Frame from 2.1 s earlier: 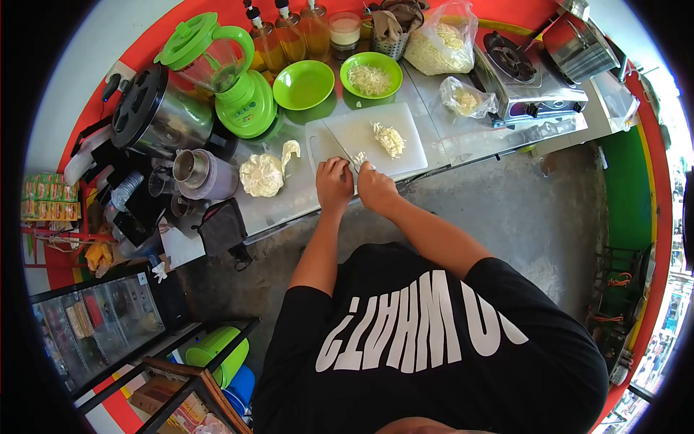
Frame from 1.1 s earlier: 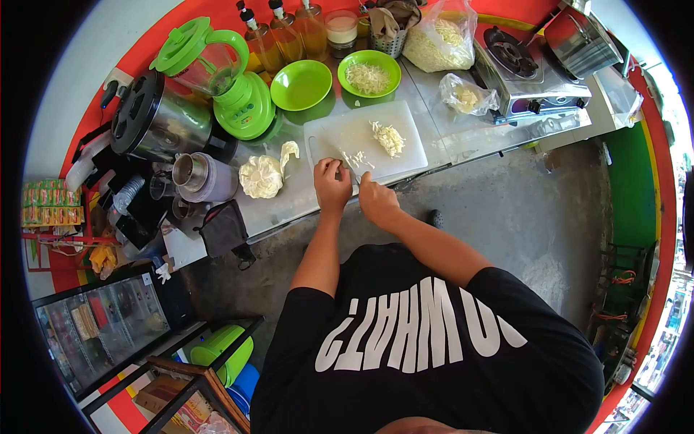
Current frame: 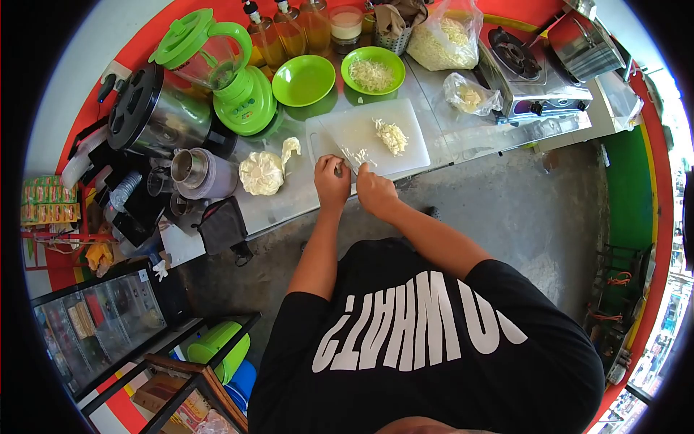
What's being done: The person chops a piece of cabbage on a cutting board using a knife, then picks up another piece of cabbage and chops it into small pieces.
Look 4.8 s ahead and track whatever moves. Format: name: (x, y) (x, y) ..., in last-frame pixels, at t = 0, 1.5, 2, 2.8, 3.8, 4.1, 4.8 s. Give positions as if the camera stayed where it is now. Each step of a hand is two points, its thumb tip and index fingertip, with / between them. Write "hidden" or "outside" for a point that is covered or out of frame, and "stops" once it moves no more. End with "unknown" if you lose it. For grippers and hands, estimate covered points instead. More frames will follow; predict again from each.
kitchen knife: (343, 152) (341, 156) (340, 154) (368, 148) (363, 148) (359, 151) (352, 149)
right hand: (366, 186)/(369, 179) (365, 194)/(369, 185) (366, 195)/(368, 183) (385, 182)/(397, 177) (384, 173)/(392, 177) (380, 177)/(391, 176) (372, 184)/(380, 176)

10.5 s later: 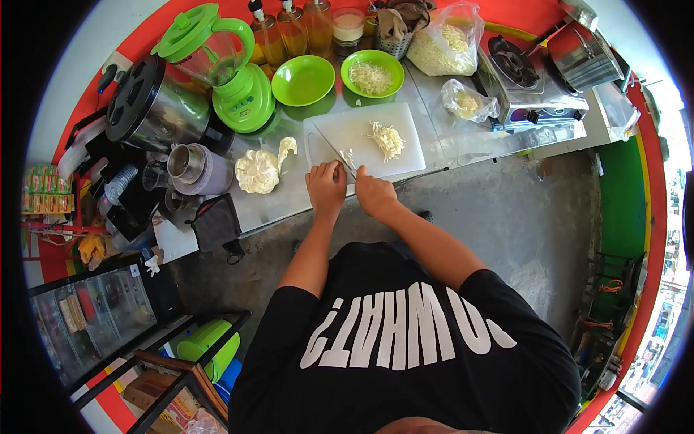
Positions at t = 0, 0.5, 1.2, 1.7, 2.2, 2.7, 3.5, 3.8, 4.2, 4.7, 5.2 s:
kitchen knife: (337, 153) (340, 159) (340, 160) (332, 163) (380, 147) (356, 162) (383, 156) (384, 156) (370, 150) (375, 150) (367, 164)
folded cabbage leaf wedge: (287, 146) (287, 146) (287, 146) (287, 146) (287, 146) (287, 147) (323, 153) (338, 155) (341, 156) (350, 158) (352, 157)
left hand: (341, 169)/(340, 166) (340, 168)/(338, 164) (340, 167)/(338, 167) (328, 168)/(326, 170) (329, 169)/(327, 169) (307, 170)/(306, 154) (310, 157)/(314, 146) (332, 164)/(331, 146) (340, 162)/(328, 151) stops
right hand: (365, 190)/(367, 178) (370, 200)/(371, 190) (368, 201)/(371, 192) (356, 194)/(366, 188) (392, 182)/(402, 180) (381, 189)/(388, 184) (403, 186)/(407, 176) (405, 186)/(409, 177) (396, 180)/(401, 170) (400, 182)/(406, 173) (394, 192)/(399, 184)

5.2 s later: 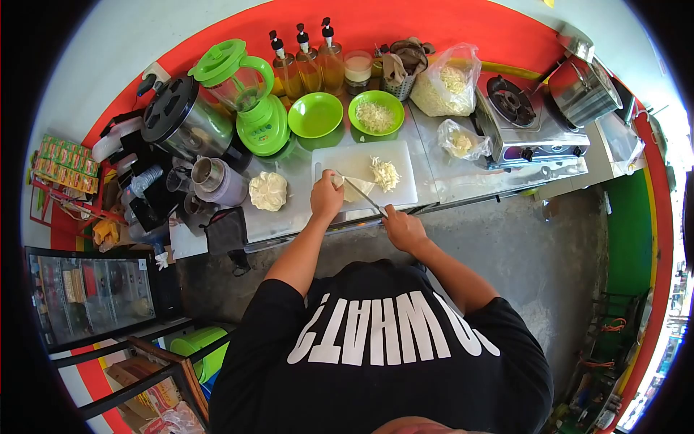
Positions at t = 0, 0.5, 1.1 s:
right hand: (384, 220)/(390, 214) (376, 223)/(380, 217) (369, 208)/(371, 204)

